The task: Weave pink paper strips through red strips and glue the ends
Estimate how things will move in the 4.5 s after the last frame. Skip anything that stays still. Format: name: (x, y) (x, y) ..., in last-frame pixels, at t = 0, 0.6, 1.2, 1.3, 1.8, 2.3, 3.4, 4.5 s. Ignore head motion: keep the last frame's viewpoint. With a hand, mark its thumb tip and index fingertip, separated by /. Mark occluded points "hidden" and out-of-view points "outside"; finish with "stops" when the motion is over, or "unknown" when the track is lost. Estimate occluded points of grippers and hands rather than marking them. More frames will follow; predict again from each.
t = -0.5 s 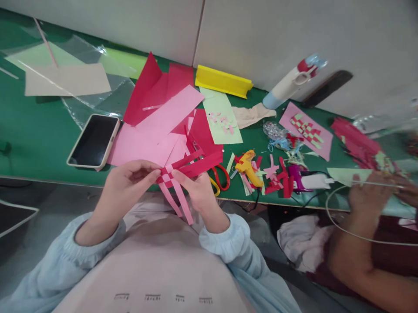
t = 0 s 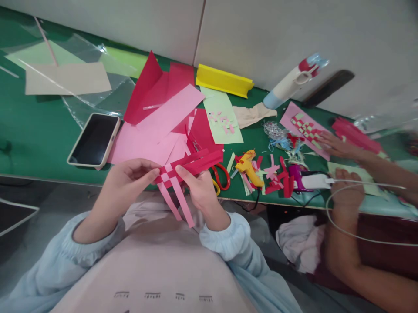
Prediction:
woven pink and red paper strips: (171, 174) (168, 175) (163, 168) (164, 168) (162, 166) (165, 164) (174, 174) (172, 174)
scissors with yellow and red handles: (211, 170) (211, 170) (205, 164) (205, 163) (209, 164) (203, 200) (199, 201) (198, 200)
left hand: (161, 170)/(160, 169) (170, 176)/(165, 177) (164, 168)/(160, 170) (165, 167)/(161, 170) (162, 164)/(159, 169) (166, 163)/(162, 166) (180, 171)/(169, 175) (176, 167)/(167, 172)
right hand: (177, 166)/(179, 172) (175, 167)/(177, 176) (206, 177)/(214, 167) (206, 180)/(214, 166) (216, 185)/(218, 166) (201, 238)/(197, 193) (193, 234)/(194, 191) (196, 232)/(190, 197)

